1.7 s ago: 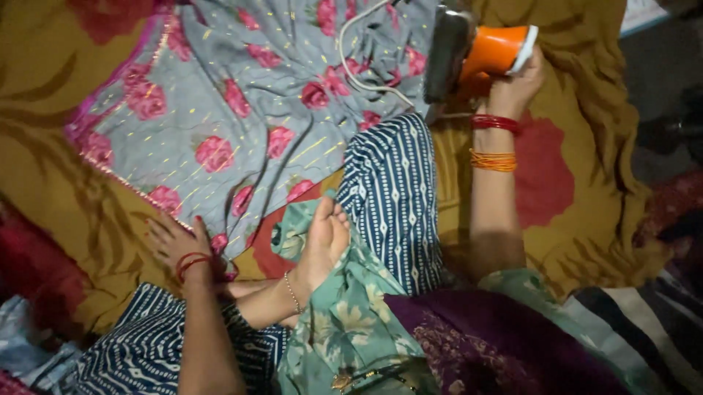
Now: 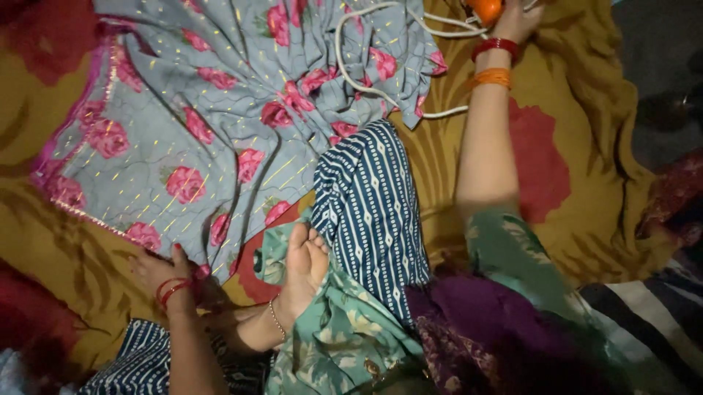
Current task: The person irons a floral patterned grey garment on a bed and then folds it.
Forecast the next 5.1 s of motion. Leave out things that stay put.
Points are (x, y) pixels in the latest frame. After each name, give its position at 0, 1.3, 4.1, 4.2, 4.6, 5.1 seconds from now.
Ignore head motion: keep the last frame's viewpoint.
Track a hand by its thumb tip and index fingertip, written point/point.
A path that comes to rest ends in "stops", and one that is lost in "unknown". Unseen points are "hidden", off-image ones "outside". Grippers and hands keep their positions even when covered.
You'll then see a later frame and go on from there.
orange electric iron: (483, 11) outside outside outside outside outside
grey garment with pink roses: (236, 121) (236, 121) hidden hidden (261, 39) (261, 39)
left hand: (179, 247)/(135, 249) (194, 253)/(161, 255) unknown

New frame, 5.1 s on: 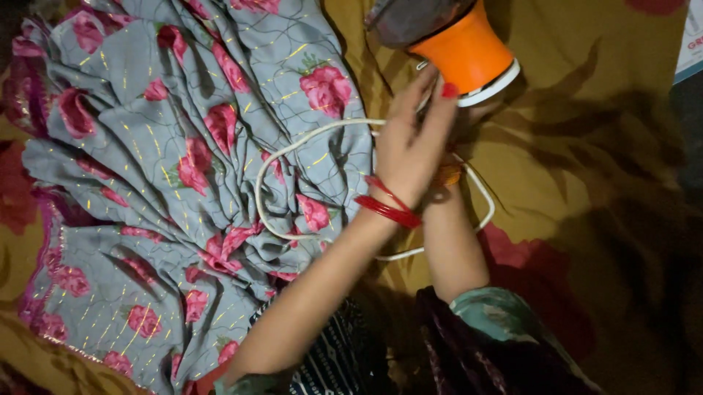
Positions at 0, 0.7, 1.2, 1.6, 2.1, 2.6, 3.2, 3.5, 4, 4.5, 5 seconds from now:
grey garment with pink roses: (187, 181) (187, 181) (187, 181) (187, 181) (187, 181) (187, 181) (203, 238) (194, 247) (150, 298) (169, 303) (193, 277)
left hand: (447, 99)/(429, 67) (489, 92)/(457, 75) (471, 74)/(440, 52) (466, 80)/(442, 53) (356, 111)/(343, 77) (200, 229)/(185, 206) (178, 348)/(146, 336) (162, 345)/(133, 338) (154, 364)/(140, 362) (145, 348)/(146, 343) (164, 344)/(158, 339)
right hand: (446, 67)/(496, 70) (407, 68)/(452, 67) (405, 68)/(442, 67) (430, 68)/(478, 55) (397, 152)/(475, 154) (249, 202)/(239, 157) (279, 191)/(264, 160) (226, 267)/(209, 248) outside/(148, 391) outside outside/(191, 390)

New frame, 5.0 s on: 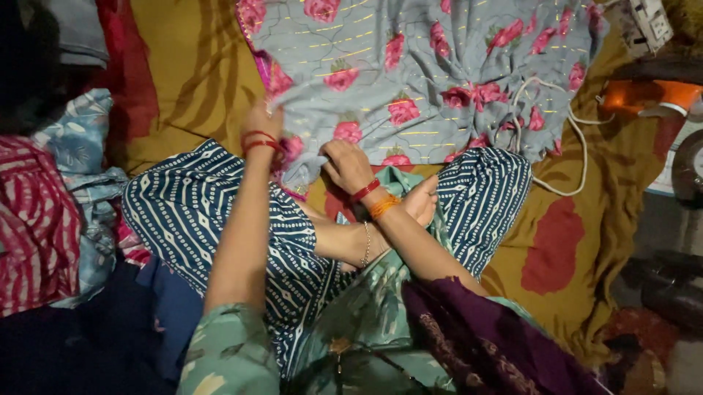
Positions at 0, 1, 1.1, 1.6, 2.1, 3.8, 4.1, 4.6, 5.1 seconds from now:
grey garment with pink roses: (423, 77) (431, 75) (430, 75) (445, 43) (495, 16) (442, 8) (417, 71) (420, 90) (390, 63)
left hand: (279, 108)/(266, 101) (293, 137)/(300, 115) (292, 137)/(299, 115) (264, 72)/(272, 56) (236, 86)/(253, 63) unknown
right hand: (324, 165)/(323, 153) (367, 143)/(362, 123) (370, 138)/(368, 120) (422, 77)/(425, 66) (582, 7)/outside (660, 37)/(658, 35) (559, 134)/(562, 131) (534, 118)/(545, 110) (429, 49)/(432, 44)

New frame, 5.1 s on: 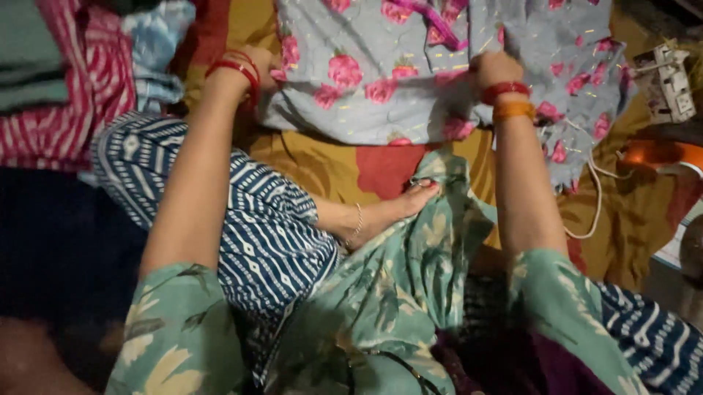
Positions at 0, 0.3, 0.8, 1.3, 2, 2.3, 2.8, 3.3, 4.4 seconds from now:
grey garment with pink roses: (439, 71) (440, 59) (429, 43) (434, 42) (408, 1) outside outside (397, 23) (399, 18)
left hand: (265, 86)/(268, 81) (299, 43)/(300, 34) (306, 12)/(308, 7) (301, 9)/(301, 4) outside outside outside outside outside
right hand: (476, 70)/(479, 66) (515, 84)/(522, 82) (460, 44)/(467, 36) (511, 22)/(513, 17) outside outside (350, 12)/(355, 10) (406, 16)/(409, 4) (412, 5)/outside

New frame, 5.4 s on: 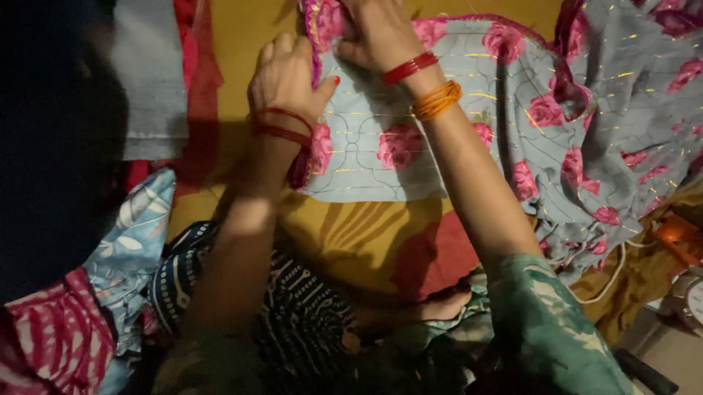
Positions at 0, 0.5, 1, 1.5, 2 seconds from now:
grey garment with pink roses: (500, 121) (441, 111) (478, 122) (470, 137) (457, 123)
left hand: (334, 81)/(306, 51) (312, 119)/(296, 105) (361, 86)/(356, 34) (383, 132)/(384, 83) (394, 151)/(394, 96)

